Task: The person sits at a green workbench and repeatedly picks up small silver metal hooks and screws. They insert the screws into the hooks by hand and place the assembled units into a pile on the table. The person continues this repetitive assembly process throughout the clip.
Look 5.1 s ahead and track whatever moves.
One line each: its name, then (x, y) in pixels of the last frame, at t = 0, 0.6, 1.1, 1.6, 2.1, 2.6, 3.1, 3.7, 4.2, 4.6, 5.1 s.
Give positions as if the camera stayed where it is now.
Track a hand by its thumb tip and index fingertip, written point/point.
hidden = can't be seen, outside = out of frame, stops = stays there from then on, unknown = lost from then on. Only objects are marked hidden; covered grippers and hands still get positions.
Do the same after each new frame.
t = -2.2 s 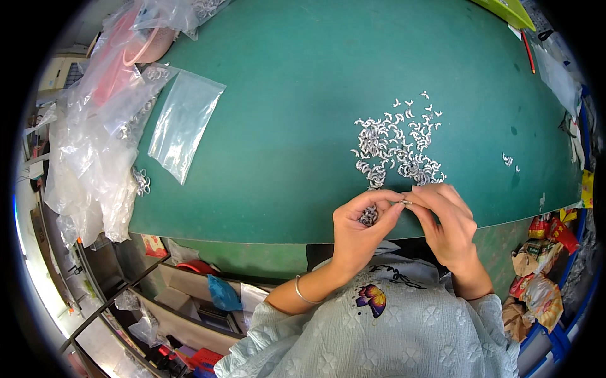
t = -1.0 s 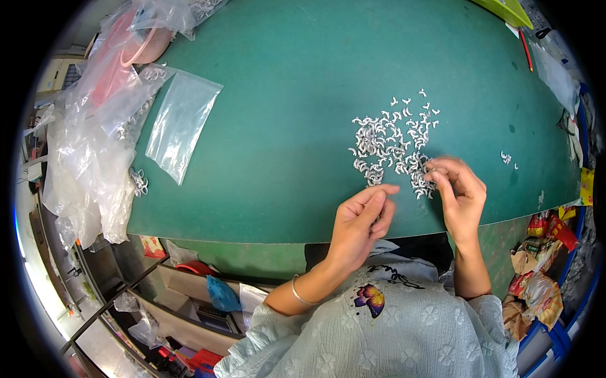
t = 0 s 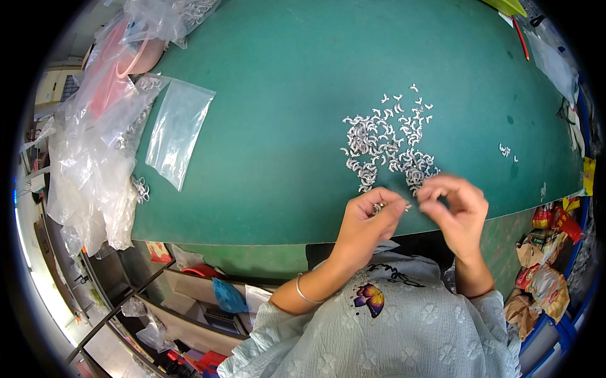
handful of small silver hooks: (378, 208) hidden hidden hidden hidden (380, 204) (375, 215) (380, 225) (373, 217) (375, 205) (384, 206)
small curved silver hook: hidden hidden hidden hidden hidden (414, 187) (415, 199) hidden hidden hidden hidden
small curved silver hook: hidden hidden hidden hidden hidden hidden hidden hidden (417, 171) (409, 192) (415, 201)
left hand: (398, 203)/(401, 207) (391, 191)/(403, 195) (392, 181)/(406, 190) (390, 182)/(404, 189) (391, 183)/(406, 189) (412, 198)/(409, 182) (407, 210)/(407, 196) (384, 208)/(385, 214) (381, 193)/(392, 181) (403, 199)/(401, 181) (403, 204)/(406, 199)
right hand: (422, 197)/(426, 180) (419, 168)/(420, 156) (421, 167)/(418, 156) (421, 175)/(418, 163) (427, 171)/(422, 163) (423, 186)/(421, 179) (417, 203)/(417, 197) (403, 167)/(404, 142) (421, 176)/(420, 166) (418, 193)/(419, 182) (418, 204)/(426, 188)

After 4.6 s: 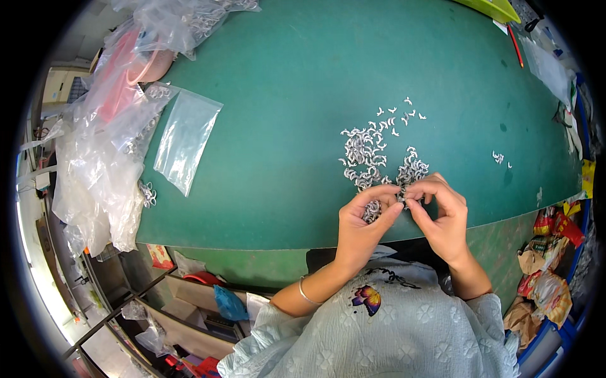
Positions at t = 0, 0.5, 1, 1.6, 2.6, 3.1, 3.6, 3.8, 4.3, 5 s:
handful of small silver hooks: (371, 212) (379, 213) (378, 214) (371, 209) (382, 216) (390, 220) (388, 225) (385, 216) (387, 218) (389, 219)
small curved silver hook: hidden hidden hidden hidden hidden hidden (425, 183) (426, 194) (418, 213) (414, 215)
left hand: (397, 206)/(395, 189) (397, 210)/(399, 206) (396, 212)/(400, 203) (385, 203)/(396, 199) (407, 213)/(407, 202) (409, 221)/(411, 218) (401, 213)/(407, 214) (405, 213)/(408, 206) (411, 216)/(413, 209) (408, 217)/(410, 216)
right hand: (411, 200)/(412, 189) (411, 210)/(418, 195) (423, 207)/(429, 200) (447, 181)/(454, 169) (419, 209)/(424, 200) (423, 215)/(428, 203) (431, 189)/(432, 180) (427, 201)/(432, 191) (424, 216)/(430, 205) (431, 208)/(439, 192)

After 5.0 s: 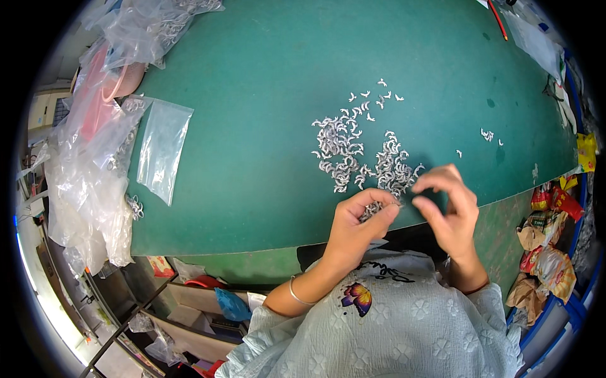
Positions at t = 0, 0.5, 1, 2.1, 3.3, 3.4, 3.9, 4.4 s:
handful of small silver hooks: (371, 211) (369, 223) hidden (357, 218) (370, 211) (370, 214) (374, 222) (377, 224)
small curved silver hook: hidden hidden hidden (405, 181) (396, 206) (399, 208) (405, 215) (408, 218)
left hand: (392, 208)/(394, 206) (382, 202)/(394, 199) (375, 194)/(391, 192) (366, 200)/(376, 198) (386, 209)/(392, 200) (389, 213)/(393, 204) (399, 220)/(401, 209) (403, 222)/(405, 213)
right hand: (417, 196)/(423, 178) (417, 183)/(420, 168) (405, 179)/(409, 163) (405, 191)/(406, 173) (399, 212)/(410, 194) (402, 213)/(415, 197) (411, 217)/(423, 209) (411, 220)/(426, 210)

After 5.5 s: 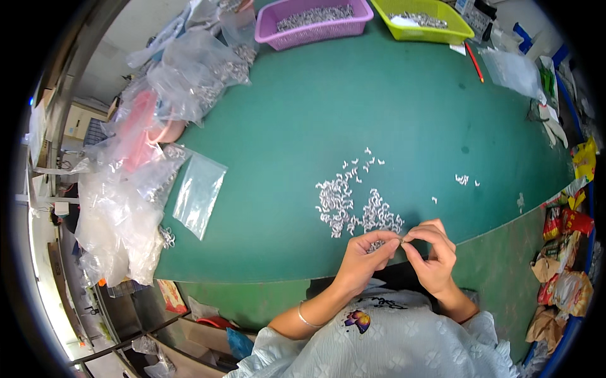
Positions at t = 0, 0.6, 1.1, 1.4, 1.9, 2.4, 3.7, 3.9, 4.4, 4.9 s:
handful of small silver hooks: (375, 247) (396, 236) (413, 227) (423, 221) (428, 231) (427, 243) (399, 239) (401, 242) (386, 239) (374, 261)
small curved silver hook: (476, 183) (476, 183) (475, 186) (461, 211) (453, 230) (451, 241) hidden hidden hidden hidden
small curved silver hook: (435, 199) (435, 199) (435, 199) (435, 199) (435, 199) (435, 199) (429, 229) (432, 233) (461, 179) hidden
left hand: (393, 242)/(397, 237) (350, 47)/(354, 48) (399, 201)/(407, 203) (441, 222)/(443, 213) (443, 231)/(448, 227) (441, 243)/(449, 238) (421, 236)/(422, 229) (424, 239)/(426, 233) (404, 229)/(409, 227) (379, 244)/(391, 240)
right hand: (407, 242)/(413, 233) (475, 208)/(478, 201) (474, 194)/(480, 185) (462, 216)/(470, 206) (453, 237)/(467, 220) (449, 248)/(467, 237) (434, 230)/(442, 220) (435, 236)/(445, 224) (464, 185)/(470, 177) (401, 225)/(400, 210)

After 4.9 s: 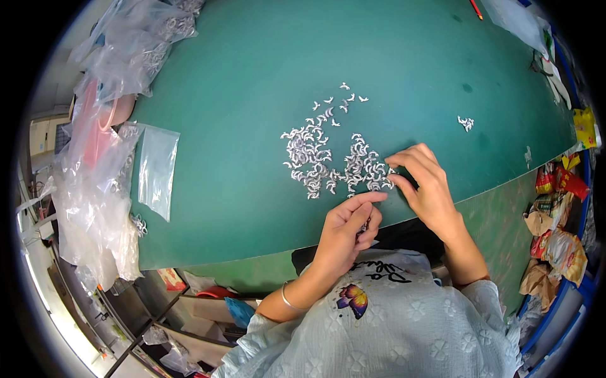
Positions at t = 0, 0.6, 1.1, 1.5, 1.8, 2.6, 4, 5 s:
handful of small silver hooks: (365, 225) (357, 222) (349, 220) (349, 225) (336, 215) (350, 214) (353, 221) (358, 228)
small curved silver hook: hidden (379, 204) (381, 211) (383, 213) (451, 129) hidden hidden hidden
small curved silver hook: hidden hidden hidden hidden hidden hidden (396, 178) (392, 218)
left hand: (369, 204)/(383, 197) (366, 203)/(381, 204) (372, 214)/(378, 206) (374, 216)/(381, 205) (352, 201)/(363, 194) (374, 203)/(378, 193) (366, 207)/(374, 201) (390, 223)/(389, 215)
right hand: (395, 177)/(393, 159) (385, 200)/(388, 184) (381, 217)/(390, 194) (388, 214)/(395, 201) (456, 136)/(461, 130) (399, 189)/(404, 170) (402, 183)/(403, 174) (398, 219)/(407, 202)

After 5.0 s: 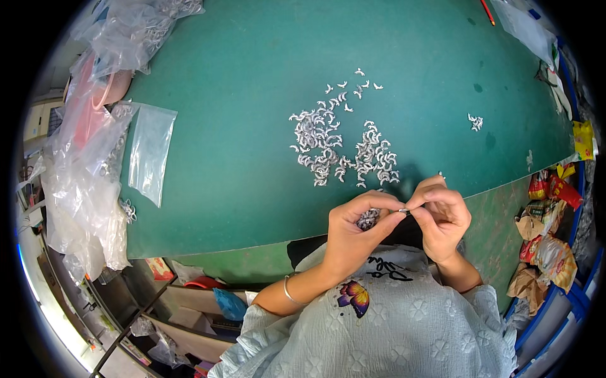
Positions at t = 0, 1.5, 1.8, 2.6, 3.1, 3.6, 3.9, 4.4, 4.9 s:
handful of small silver hooks: (367, 219) (355, 211) (355, 211) (354, 210) (357, 216) (358, 232) (358, 227) (355, 220) (350, 216)
small curved silver hook: hidden hidden hidden hidden (401, 179) (397, 207) (402, 207) (449, 142) hidden
left hand: (400, 215)/(401, 207) (375, 197)/(386, 196) (377, 197)/(386, 194) (382, 201)/(382, 187) (385, 209)/(385, 192) (387, 212)/(390, 201) (388, 214)/(391, 204) (385, 208)/(386, 193) (376, 203)/(377, 188)
right hand: (410, 211)/(421, 194) (411, 167)/(413, 161) (412, 185)/(414, 173) (401, 181)/(401, 168) (402, 186)/(405, 167) (404, 209)/(406, 185) (404, 210)/(407, 196) (455, 146)/(459, 138) (402, 169)/(404, 156)

